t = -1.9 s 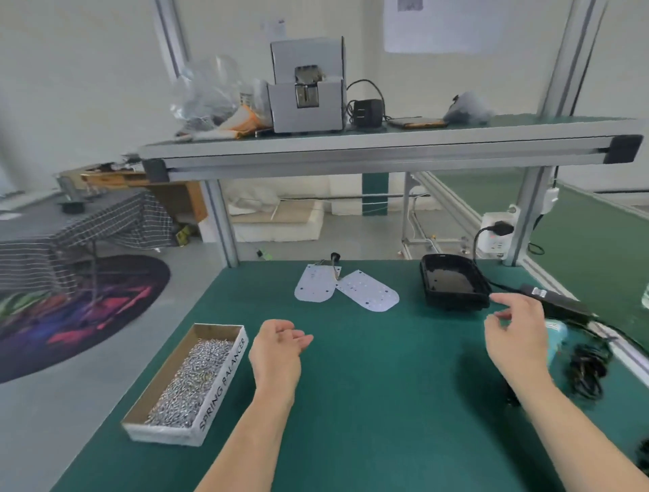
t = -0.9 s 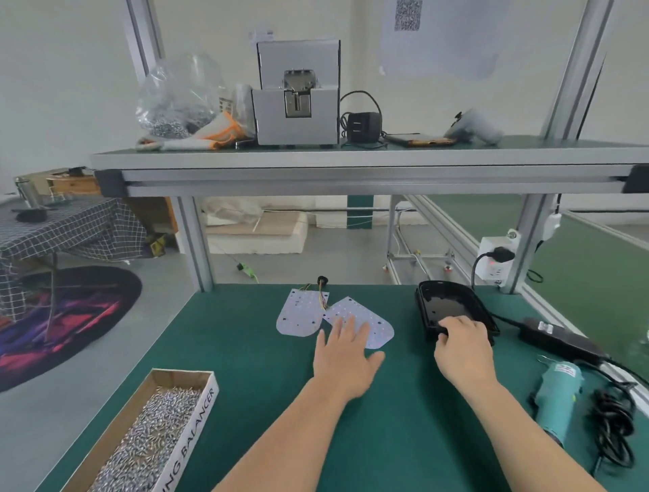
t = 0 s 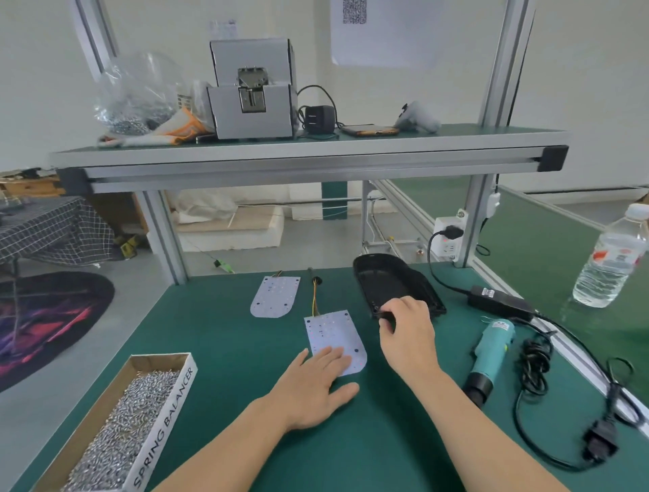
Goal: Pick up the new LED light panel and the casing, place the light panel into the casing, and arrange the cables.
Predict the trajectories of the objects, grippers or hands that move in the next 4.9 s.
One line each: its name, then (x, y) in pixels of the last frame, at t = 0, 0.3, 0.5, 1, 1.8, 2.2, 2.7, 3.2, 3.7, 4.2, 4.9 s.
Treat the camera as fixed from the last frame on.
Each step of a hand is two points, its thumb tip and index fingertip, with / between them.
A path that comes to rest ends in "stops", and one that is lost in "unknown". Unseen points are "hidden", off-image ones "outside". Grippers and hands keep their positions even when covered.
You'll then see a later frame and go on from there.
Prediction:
white LED panel with cable: (336, 341) (325, 396) (317, 422) (315, 420) (259, 402) (295, 407) (285, 424) (264, 398) (259, 409) (271, 417) (253, 425)
black plastic casing: (393, 286) (354, 337) (362, 360) (375, 370) (355, 388) (326, 433) (326, 433) (326, 433) (326, 433) (338, 425) (338, 397)
left hand: (353, 382)/(349, 352) (328, 450)/(338, 414) (312, 472)/(330, 448) (315, 358)/(308, 349) (292, 299)/(268, 322) (367, 331)/(330, 345) (357, 352)/(351, 342) (347, 292)/(361, 299) (319, 360)/(319, 352) (318, 374)/(301, 367) (313, 339)/(292, 347)
right hand: (389, 320)/(384, 312) (368, 381)/(358, 375) (374, 409)/(363, 401) (377, 423)/(369, 419) (385, 425)/(375, 435) (375, 382)/(380, 389) (380, 303)/(378, 307) (391, 335)/(362, 294) (432, 284)/(425, 296) (397, 331)/(396, 341) (382, 291)/(386, 307)

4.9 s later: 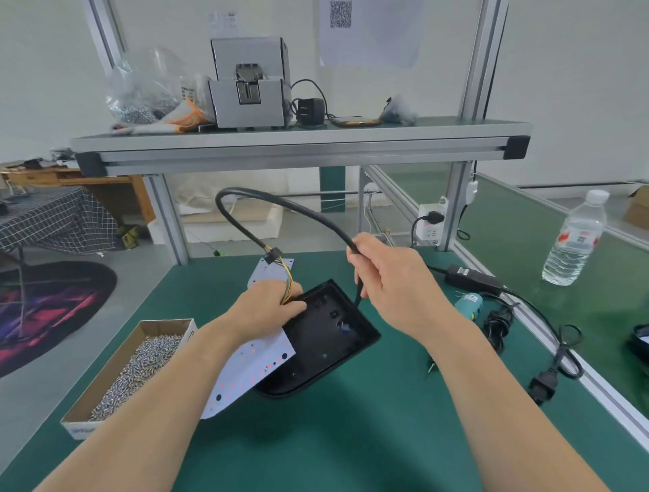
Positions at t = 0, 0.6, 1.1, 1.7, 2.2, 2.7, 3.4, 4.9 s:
white LED panel with cable: (248, 371) (254, 365) (254, 358) (267, 340) (282, 345) (286, 356) (295, 369) (295, 367)
black plastic casing: (316, 338) (317, 309) (296, 287) (274, 280) (282, 285) (292, 292) (294, 304) (309, 316)
left hand: (300, 302)/(282, 307) (302, 283)/(309, 277) (272, 278)/(282, 275) (242, 269)/(250, 266) (254, 283)/(257, 269) (292, 276)/(287, 270) (270, 309)/(290, 278) (286, 317)/(279, 305)
right hand: (354, 253)/(357, 266) (342, 307)/(330, 305) (322, 289)/(318, 249) (348, 264)/(339, 252) (318, 278)/(305, 259) (307, 280)/(307, 265) (316, 270)/(324, 254) (295, 337)/(319, 316)

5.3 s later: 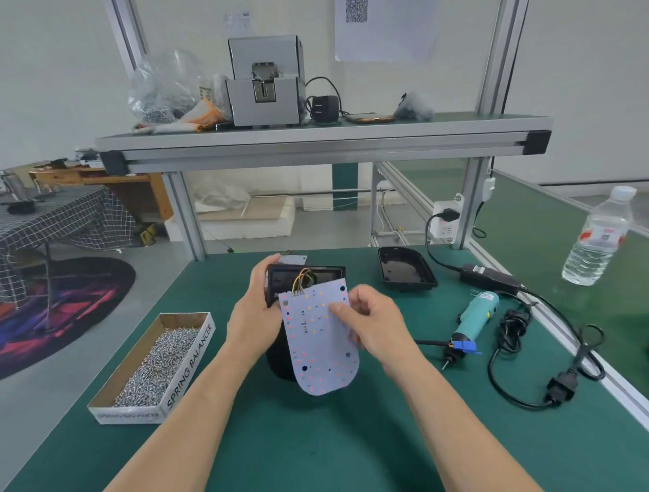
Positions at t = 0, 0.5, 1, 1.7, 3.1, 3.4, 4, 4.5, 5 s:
white LED panel with cable: (319, 337) (304, 321) (311, 331) (307, 322) hidden hidden hidden hidden hidden
black plastic casing: (302, 318) (304, 321) (311, 330) (307, 321) (280, 337) (272, 345) (263, 357) (294, 360) (285, 341)
left hand: (291, 296)/(284, 255) (263, 262)/(276, 286) (290, 266)/(293, 282) (296, 270)/(288, 256) (257, 310)/(257, 295) (249, 312)/(253, 304) (258, 298)/(276, 252) (286, 313)/(292, 308) (295, 309)/(294, 307)
right hand: (331, 306)/(346, 315) (327, 291)/(342, 306) (339, 301)/(325, 260) (350, 287)/(337, 271) (315, 318)/(319, 301) (320, 312)/(312, 320) (300, 318)/(307, 331) (300, 303)/(309, 317) (324, 289)/(331, 295)

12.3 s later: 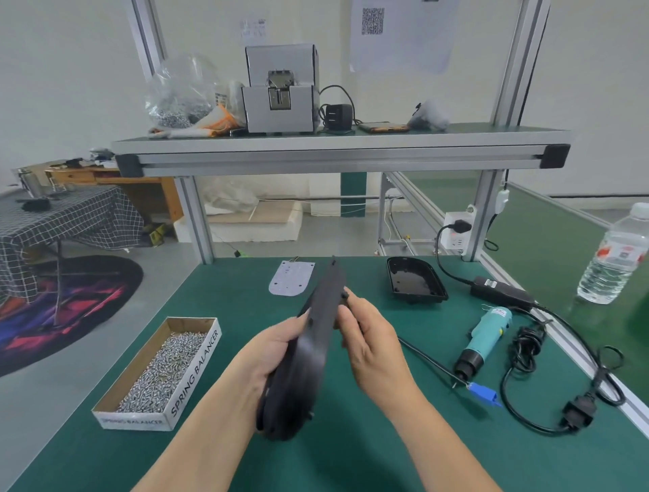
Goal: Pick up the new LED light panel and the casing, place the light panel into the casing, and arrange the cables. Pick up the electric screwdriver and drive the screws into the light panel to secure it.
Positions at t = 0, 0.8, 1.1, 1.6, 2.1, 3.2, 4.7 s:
black plastic casing: (302, 353) (334, 366) stops
teal electric screwdriver: (483, 342) (483, 342) (483, 342) (483, 342) (483, 342) (483, 342) (484, 321)
left hand: (313, 319)/(325, 335) (333, 313)/(324, 302) (327, 321)/(317, 314) (319, 321)/(312, 316) (173, 345)/(182, 342) (171, 357)/(170, 360) (339, 346)/(347, 344)
right hand: (338, 305)/(321, 285) (346, 325)/(339, 311) (344, 328)/(340, 313) (339, 342)/(337, 340) (347, 348)/(344, 344) (346, 348)/(345, 344) (459, 331)/(467, 325)

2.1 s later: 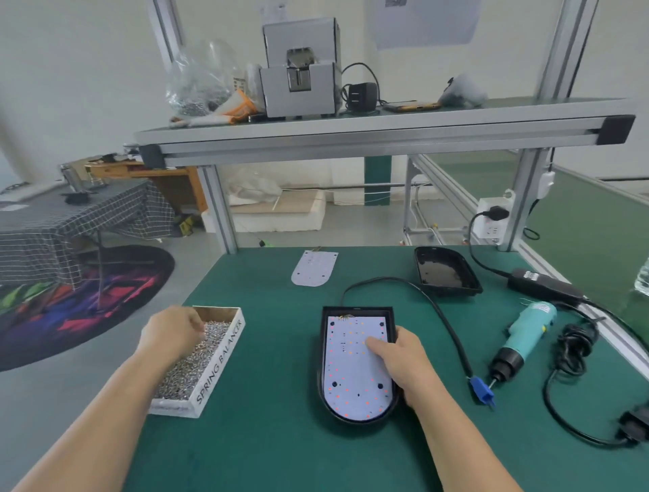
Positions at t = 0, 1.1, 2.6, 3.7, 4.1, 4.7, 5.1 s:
teal electric screwdriver: (523, 340) (523, 340) (526, 318) (442, 258) (443, 260) (445, 260) (457, 243)
small silver screw: hidden hidden (361, 341) (370, 336) (370, 337) (373, 338) (384, 320)
left hand: (197, 334)/(205, 331) (195, 345)/(195, 349) (363, 340)/(371, 338) (367, 343)/(374, 338) stops
right hand: (371, 342)/(368, 338) (370, 342)/(368, 337) (494, 327)/(504, 321) (419, 247)/(431, 255) (420, 248)/(433, 257) (416, 251)/(427, 258) (431, 234)/(444, 245)

